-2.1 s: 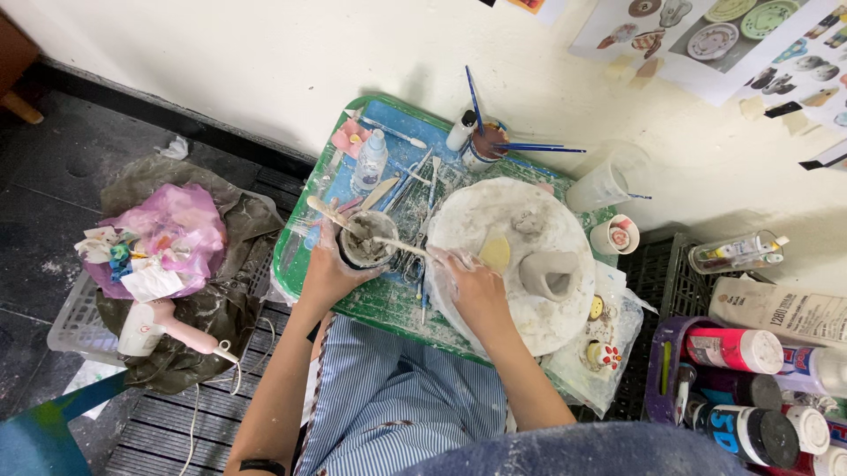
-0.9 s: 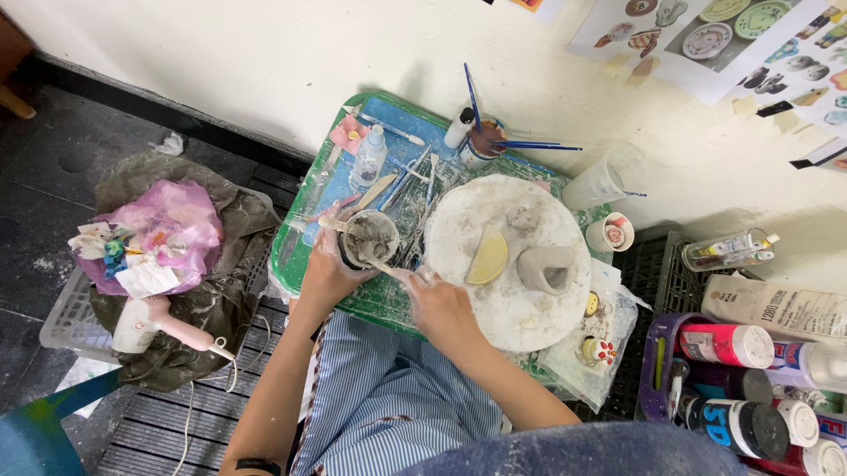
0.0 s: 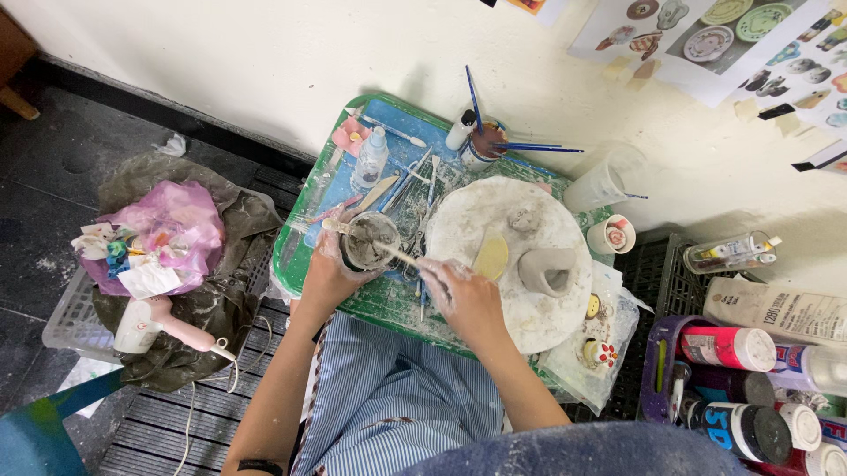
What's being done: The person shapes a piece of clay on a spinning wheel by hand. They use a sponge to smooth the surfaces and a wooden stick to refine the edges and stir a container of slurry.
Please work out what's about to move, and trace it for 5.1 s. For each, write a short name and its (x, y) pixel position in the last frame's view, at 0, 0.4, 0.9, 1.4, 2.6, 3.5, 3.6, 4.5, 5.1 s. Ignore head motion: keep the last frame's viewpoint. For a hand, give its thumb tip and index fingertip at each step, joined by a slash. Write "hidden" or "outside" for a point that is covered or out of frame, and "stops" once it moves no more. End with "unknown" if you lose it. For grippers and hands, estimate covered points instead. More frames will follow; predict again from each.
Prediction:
wooden modeling stick: (400, 255) (385, 264) (383, 266) (387, 271) (382, 270) (566, 345) (574, 349) (551, 346) (557, 358)
round white pottery wheel: (508, 264) (508, 264) (508, 264) (508, 264) (508, 264) (506, 276) (510, 283) (532, 278) (532, 278)
yellow half-round sponge: (491, 258) (491, 258) (491, 258) (491, 258) (491, 258) (491, 258) (493, 271) (514, 253) (514, 253)
small gray clay vessel: (547, 272) (547, 272) (547, 272) (547, 272) (547, 272) (548, 281) (553, 293) stops
left hand: (382, 270)/(350, 210) (381, 270)/(351, 210) (380, 271)/(351, 212) (380, 273)/(352, 214) (378, 273)/(347, 208) (520, 340)/(518, 265) (529, 350)/(534, 263) (512, 352)/(528, 268) (516, 356)/(529, 272)
right hand: (421, 280)/(418, 264) (399, 276)/(396, 266) (417, 277)/(402, 268) (407, 283)/(397, 270) (411, 280)/(396, 273) (589, 357)/(586, 355) (594, 359)/(590, 355) (563, 355)/(562, 350) (565, 368)/(564, 361)

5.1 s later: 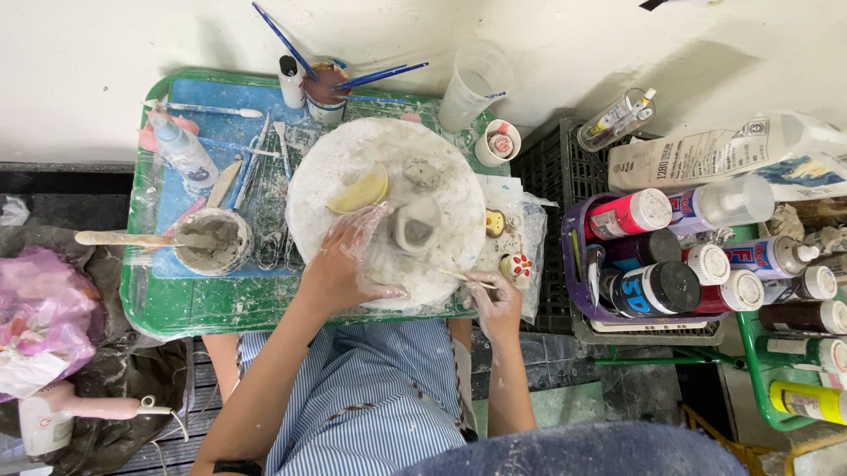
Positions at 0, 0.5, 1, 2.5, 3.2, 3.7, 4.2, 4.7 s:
wooden modeling stick: (462, 276) (473, 271) (465, 267) (470, 265) (475, 263) (487, 272) (466, 249) (469, 247)
yellow half-round sponge: (360, 192) (360, 192) (360, 192) (360, 192) (360, 192) (360, 192) (361, 205) (367, 215)
small gray clay vessel: (416, 226) (416, 226) (416, 226) (416, 226) (416, 226) (416, 226) (423, 213) (426, 202)
left hand: (402, 295)/(381, 208) (401, 294)/(381, 208) (403, 293)/(381, 210) (404, 295)/(383, 210) (403, 294)/(380, 211) (404, 294)/(380, 211) (410, 284)/(384, 210) (434, 286)/(396, 221)
right hand: (472, 282)/(470, 276) (493, 284)/(491, 278) (478, 275)/(475, 266) (485, 267)/(484, 266) (498, 263)/(496, 258) (512, 271)/(508, 269) (491, 282)/(483, 274) (497, 283)/(485, 267)

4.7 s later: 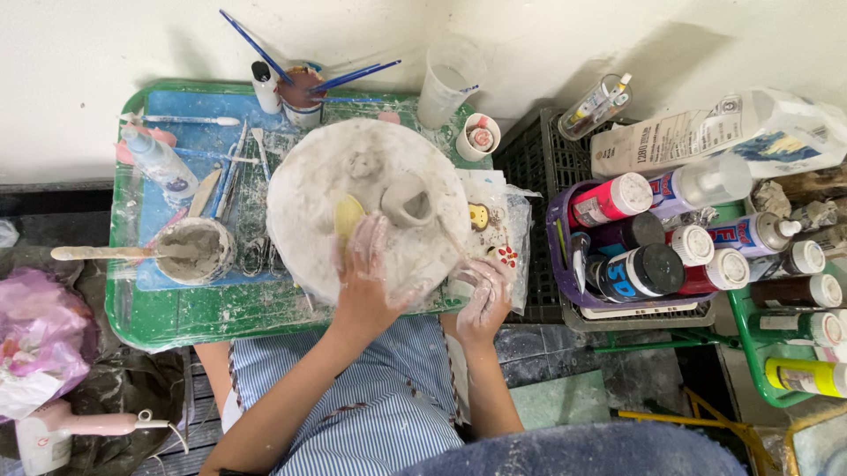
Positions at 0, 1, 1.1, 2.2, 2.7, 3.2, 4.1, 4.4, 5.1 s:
wooden modeling stick: (455, 243) (425, 262) (443, 259) (460, 228) (458, 219) (456, 220) (439, 249) (415, 257) (413, 257)
yellow half-round sponge: (348, 217) (364, 221) stops
left hand: (421, 285)/(378, 222) (401, 223)/(366, 159) (399, 221)/(366, 161) (394, 225)/(375, 166) (394, 226)/(375, 165) (394, 225)/(375, 164) (392, 225)/(373, 166) stops
right hand: (485, 279)/(472, 263) (433, 288)/(430, 286) (458, 281)/(450, 280) (472, 218)/(469, 219) (481, 209)/(476, 211) (489, 226)/(475, 224) (443, 261)/(446, 259) (396, 286)/(418, 272) (392, 288)/(399, 274)

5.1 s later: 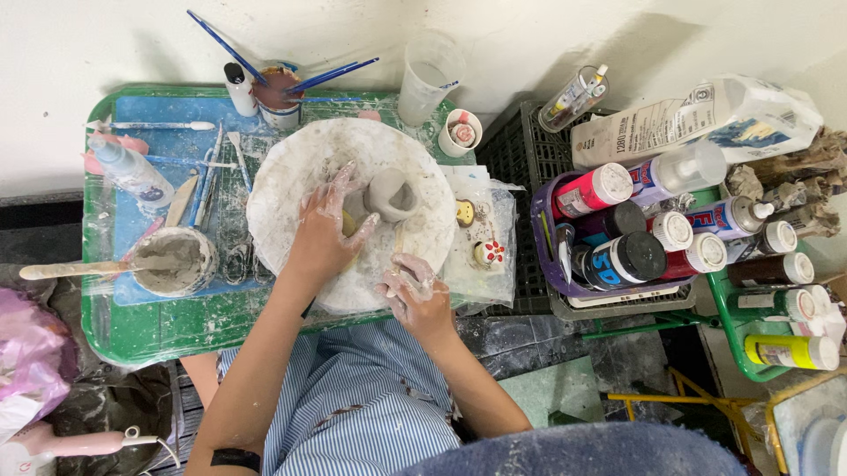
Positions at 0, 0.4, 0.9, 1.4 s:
wooden modeling stick: (400, 258) (422, 248) (414, 244) (408, 247)
right hand: (380, 290)/(386, 276) (413, 281)/(417, 275) (409, 278)/(410, 272) (406, 281)/(408, 273)

